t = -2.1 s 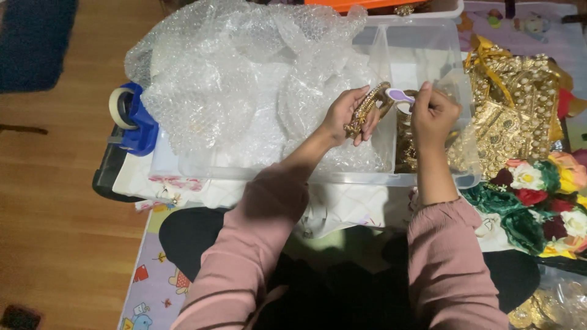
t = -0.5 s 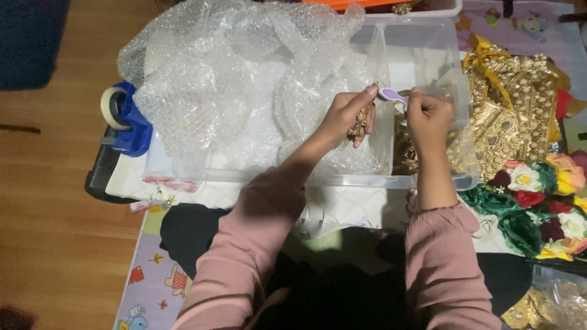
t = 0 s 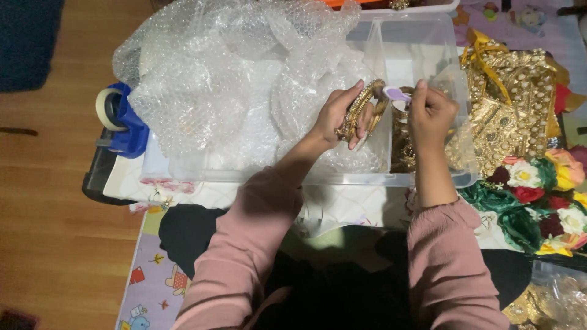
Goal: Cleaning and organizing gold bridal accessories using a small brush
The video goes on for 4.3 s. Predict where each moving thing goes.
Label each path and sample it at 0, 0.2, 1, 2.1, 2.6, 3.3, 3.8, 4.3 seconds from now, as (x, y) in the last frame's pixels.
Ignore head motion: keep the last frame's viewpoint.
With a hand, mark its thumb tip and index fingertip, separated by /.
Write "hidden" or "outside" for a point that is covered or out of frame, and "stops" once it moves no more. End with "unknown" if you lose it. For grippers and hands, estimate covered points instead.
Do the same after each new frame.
ornate gold bangle: (363, 108) (366, 111) (368, 110) (368, 111) (375, 99) stops
small purple and white brush: (405, 97) (391, 105) (383, 118) (380, 123) (385, 118) (390, 99) (377, 114) (405, 88)
left hand: (361, 80)/(362, 124) (365, 84)/(366, 125) (365, 85)/(370, 126) (368, 89)/(371, 123) (363, 88)/(373, 99) (354, 81)/(365, 105) stops
right hand: (417, 82)/(410, 114) (408, 87)/(404, 115) (408, 92)/(407, 122) (384, 103)/(380, 92) (401, 94)/(403, 75) (415, 84)/(412, 111) (408, 89)/(405, 114) (428, 82)/(410, 105)

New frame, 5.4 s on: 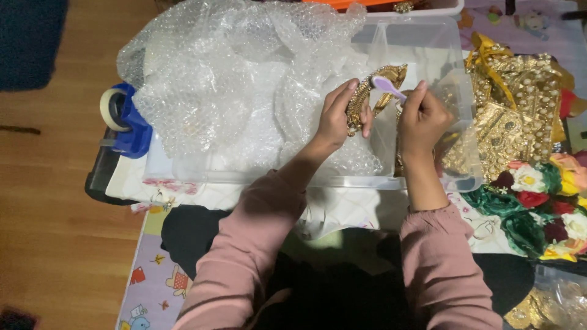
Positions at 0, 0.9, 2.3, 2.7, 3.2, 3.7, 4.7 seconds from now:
ornate gold bangle: (374, 94) (357, 82) (376, 86) (374, 86) (368, 81) (375, 86) (377, 90)
small purple and white brush: (395, 93) (398, 87) (374, 98) (377, 92) (388, 81) (388, 95) (395, 100)
left hand: (352, 81)/(364, 104) (333, 72)/(350, 103) (347, 80)/(348, 116) (342, 79)/(340, 114) (337, 76)/(337, 110) (346, 82)/(345, 120) (347, 85)/(345, 123)
right hand: (421, 83)/(404, 104) (422, 83)/(405, 104) (387, 97)/(388, 106) (388, 95)/(391, 101) (401, 90)/(401, 99) (404, 98)/(402, 102) (414, 100)/(407, 104)

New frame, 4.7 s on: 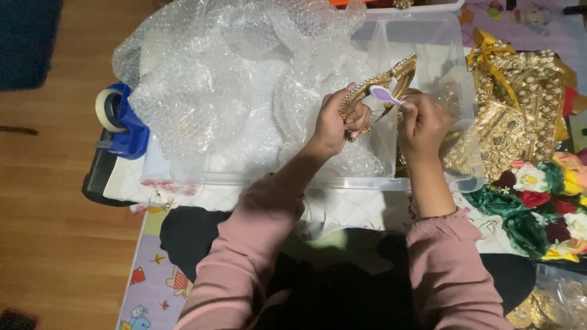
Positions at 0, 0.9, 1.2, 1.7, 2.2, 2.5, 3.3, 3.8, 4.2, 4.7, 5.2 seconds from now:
ornate gold bangle: (376, 90) (377, 89) (382, 84) (376, 92) (380, 92) (380, 90) (382, 98) (389, 92) (392, 84) (391, 85) (380, 90)
small purple and white brush: (393, 100) (419, 86) (401, 92) (401, 97) (406, 102) (409, 100) (405, 99) (407, 107) (404, 101) (428, 81) (410, 91)
left hand: (345, 85)/(343, 123) (353, 79)/(366, 84) (376, 96)/(369, 78) (375, 100)/(381, 86) (382, 103)/(387, 88) (380, 102)/(384, 85) (361, 93)/(383, 100) (364, 97)/(383, 98) (365, 98)/(383, 97) (365, 99)/(383, 97) (355, 85)/(376, 88)
right hand: (413, 99)/(406, 104) (423, 82)/(413, 77) (411, 86)/(409, 74) (422, 83)/(412, 111) (433, 86)/(418, 111) (434, 87)/(417, 112) (428, 88)/(411, 111) (432, 93)/(416, 112) (423, 89)/(408, 109) (446, 83)/(421, 106) (410, 86)/(404, 82)

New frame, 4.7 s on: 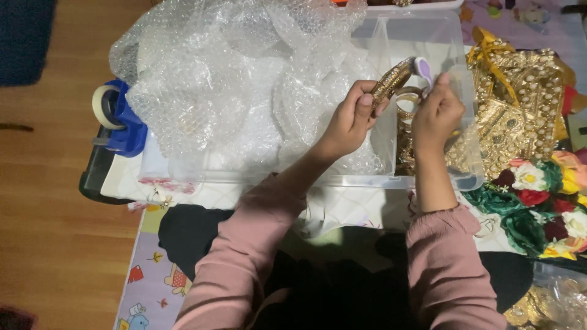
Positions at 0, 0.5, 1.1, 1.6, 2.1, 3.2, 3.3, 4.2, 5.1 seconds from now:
ornate gold bangle: (392, 82) (380, 87) (380, 93) (387, 86) (381, 89) (369, 99) (369, 98) (374, 105) (373, 102)
small purple and white brush: (428, 78) (410, 87) (416, 97) (392, 101) (414, 84) (428, 90) (423, 89) (389, 112) (417, 89)
left hand: (365, 96)/(383, 94) (356, 81)/(377, 84) (357, 73)/(374, 97) (357, 75)/(377, 95) (356, 77)/(379, 96) (369, 87)/(382, 90) (362, 87)/(377, 100) (361, 83)/(364, 123) (356, 81)/(365, 122)
right hand: (446, 80)/(421, 103) (410, 82)/(405, 79) (429, 79)/(413, 108) (417, 83)/(411, 118) (434, 83)/(416, 113) (444, 82)/(418, 112) (439, 84)/(416, 116) (418, 90)/(409, 122) (436, 84)/(417, 113)

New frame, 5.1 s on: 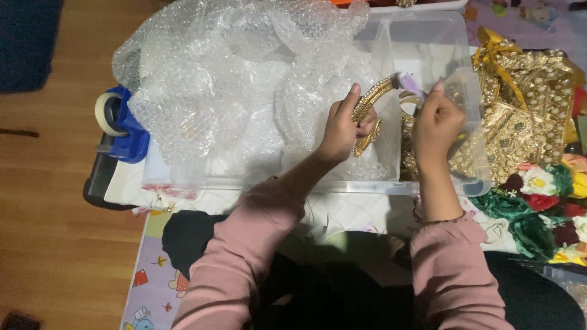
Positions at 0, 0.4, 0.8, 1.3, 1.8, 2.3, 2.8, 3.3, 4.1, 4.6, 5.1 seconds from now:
small purple and white brush: (417, 92) (423, 98) (417, 99) (386, 112) (400, 102) (403, 100) (392, 111) (420, 100) (439, 83) (432, 82) (413, 96)
left hand: (354, 86)/(364, 127) (365, 92)/(381, 99) (357, 93)/(376, 108) (352, 87)/(366, 110) (355, 87)/(367, 113) (354, 90)/(367, 116) stops
right hand: (436, 86)/(418, 116) (416, 89)/(395, 95) (421, 92)/(410, 111) (414, 90)/(407, 121) (426, 89)/(411, 120) (426, 90)/(414, 117) (424, 93)/(407, 118) (441, 93)/(419, 112) (454, 86)/(425, 108) (449, 89)/(426, 113) (430, 95)/(412, 117)

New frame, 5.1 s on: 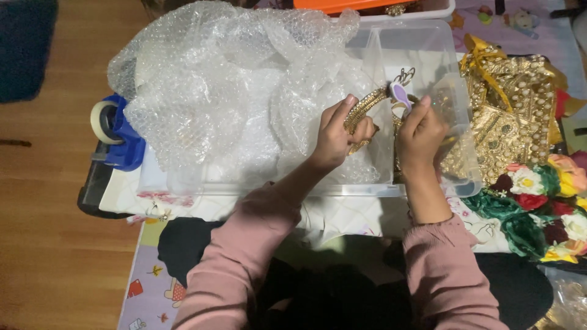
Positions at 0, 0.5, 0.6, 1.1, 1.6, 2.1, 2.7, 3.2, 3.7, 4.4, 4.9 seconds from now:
ornate gold bangle: (369, 106) (376, 109) (375, 110) (373, 106) (367, 105) (368, 94) (369, 106) (369, 106) (369, 105) (369, 95) (369, 96)
small purple and white brush: (405, 101) (444, 89) (414, 107) (388, 119) (442, 91) (445, 81) (390, 98) (390, 93) (391, 103) (430, 81) (432, 77)
left hand: (347, 98)/(358, 123) (354, 99)/(363, 128) (354, 99)/(363, 127) (351, 96)/(363, 126) (365, 101)/(382, 104) (384, 104)/(383, 82) (379, 122)/(365, 116) (376, 125)/(368, 114) (379, 121)/(364, 117) (385, 115)/(372, 107) (372, 96)/(382, 74)
right hand: (421, 100)/(405, 121) (454, 94)/(424, 113) (436, 100)/(414, 117) (413, 103)/(400, 123) (454, 92)/(423, 112) (448, 96)/(428, 100) (402, 108)/(399, 101) (404, 105)/(402, 100) (407, 111)/(406, 103) (433, 97)/(427, 91) (426, 102)/(428, 93)

